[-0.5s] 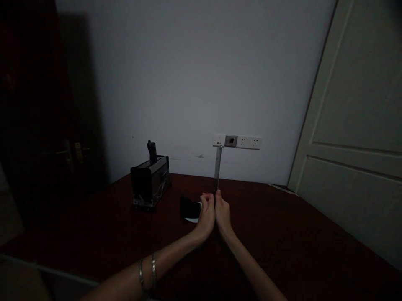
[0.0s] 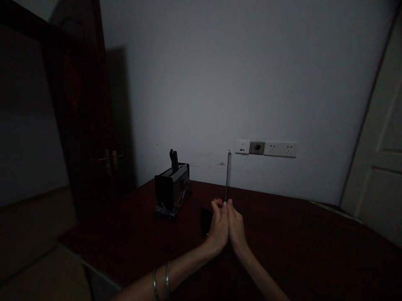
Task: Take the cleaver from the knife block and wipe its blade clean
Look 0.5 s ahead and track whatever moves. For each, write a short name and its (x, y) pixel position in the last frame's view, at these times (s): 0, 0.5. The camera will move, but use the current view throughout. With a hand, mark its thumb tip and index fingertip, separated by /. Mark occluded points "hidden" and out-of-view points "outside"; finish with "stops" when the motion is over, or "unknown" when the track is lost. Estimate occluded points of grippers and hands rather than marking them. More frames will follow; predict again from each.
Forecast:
steel cleaver with black handle: (227, 186) (214, 166)
left hand: (224, 203)/(224, 205) (204, 182)/(202, 187)
right hand: (228, 201)/(216, 202) (234, 206)/(220, 211)

